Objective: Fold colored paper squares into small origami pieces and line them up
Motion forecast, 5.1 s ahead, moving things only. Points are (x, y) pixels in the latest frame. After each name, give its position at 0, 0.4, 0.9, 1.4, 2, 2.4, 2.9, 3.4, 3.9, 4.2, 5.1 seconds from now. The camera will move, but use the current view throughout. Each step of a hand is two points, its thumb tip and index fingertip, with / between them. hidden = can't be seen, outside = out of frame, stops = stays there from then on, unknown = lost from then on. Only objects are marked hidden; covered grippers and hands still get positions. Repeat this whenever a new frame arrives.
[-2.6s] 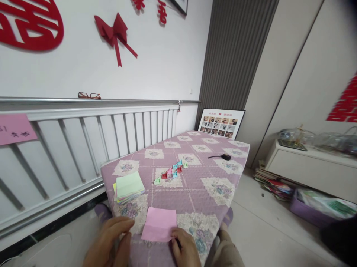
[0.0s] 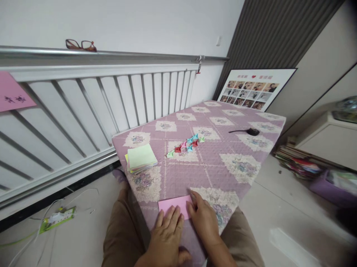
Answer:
pink paper square: (175, 206) (176, 207) (184, 205) (183, 205) (175, 210) (177, 209) (175, 208) (176, 211) (175, 209) stops
left hand: (187, 256)/(184, 216) (184, 253)/(184, 217) (185, 245)/(184, 216) (175, 244)/(176, 213) (167, 239)/(167, 210) (167, 240)/(168, 210) (162, 222)/(167, 213) (164, 227)/(168, 224) (159, 215)/(158, 218) (159, 211)/(157, 215) (159, 212)/(160, 212)
right hand: (192, 202)/(191, 191) (194, 202)/(192, 192) (167, 229)/(167, 205) (166, 226)/(170, 203) (181, 226)/(183, 201) (187, 222)/(182, 210) (180, 224)/(174, 217) (181, 226)/(175, 223) (178, 220)/(179, 224) (177, 217)/(179, 222) (178, 216)/(180, 218)

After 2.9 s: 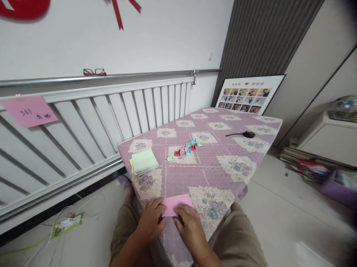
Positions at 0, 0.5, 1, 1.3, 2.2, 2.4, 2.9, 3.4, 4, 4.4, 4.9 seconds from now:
pink paper square: (175, 204) (175, 206) (174, 205) (173, 205) (172, 205) (175, 202) (178, 207) (178, 209) (179, 215) (179, 212) (176, 208)
left hand: (163, 217)/(167, 209) (164, 221)/(168, 218) (160, 211)/(160, 214) (160, 208)/(158, 212) (160, 208)/(161, 208) (170, 216)/(174, 216) (168, 214)/(170, 214) (168, 214)/(169, 214) (173, 226)/(173, 215) (173, 219)/(174, 216) (166, 209)/(171, 209)
right hand: (179, 218)/(173, 211) (179, 219)/(174, 217) (176, 214)/(178, 218) (176, 212)/(178, 217) (177, 211)/(179, 212) (179, 210)/(178, 211) (190, 210)/(186, 208) (191, 211)/(186, 206) (191, 211)/(186, 207) (184, 220)/(185, 208) (182, 218)/(179, 219)

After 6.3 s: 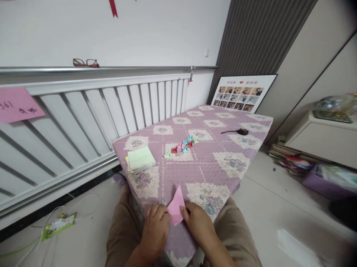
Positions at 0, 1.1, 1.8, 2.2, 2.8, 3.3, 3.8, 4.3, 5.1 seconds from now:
pink paper square: (176, 207) (178, 204) (176, 203) (178, 199) (177, 203) (179, 203) (175, 206) (170, 211) (167, 235)
left hand: (166, 218)/(171, 220) (168, 209)/(168, 213) (165, 204)/(162, 209) (172, 211)/(175, 210) (165, 230)/(172, 212) (164, 231)/(168, 210) (175, 217)/(177, 215) unknown
right hand: (183, 207)/(185, 214) (184, 206)/(183, 208) (180, 206)/(182, 208) (180, 206)/(182, 209) (183, 205)/(186, 188) (186, 210)/(189, 193) (179, 214)/(187, 196) (183, 222)/(181, 207) (181, 234)/(177, 239)

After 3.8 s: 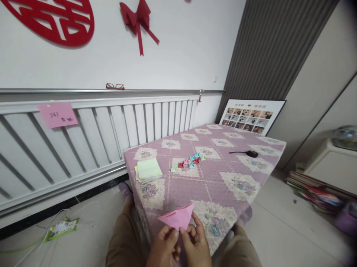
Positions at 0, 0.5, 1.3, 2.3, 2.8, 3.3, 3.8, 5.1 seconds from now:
pink paper square: (178, 218) (174, 222) (171, 243) (175, 231) (182, 232) (183, 238) (180, 240) (180, 237)
right hand: (183, 225)/(191, 211) (186, 234)/(185, 221) (183, 244)/(180, 248) (183, 234)/(181, 239) (187, 232)/(184, 230) (191, 233)/(190, 218) (193, 244)/(183, 235) unknown

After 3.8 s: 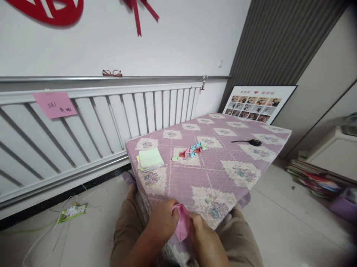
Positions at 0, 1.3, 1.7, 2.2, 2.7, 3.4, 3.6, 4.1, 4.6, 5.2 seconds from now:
pink paper square: (182, 222) (181, 219) (187, 214) (186, 215) (187, 217) (186, 223) (185, 223) (186, 222) (185, 223) (181, 215)
left hand: (175, 209)/(181, 207) (175, 217)/(178, 222) (183, 217)/(184, 210) (185, 223)/(187, 218) (185, 225)/(187, 224) (182, 218)/(180, 221) (179, 211)/(175, 221) (178, 213)/(175, 218) (176, 207)/(174, 215) (178, 209)/(177, 217)

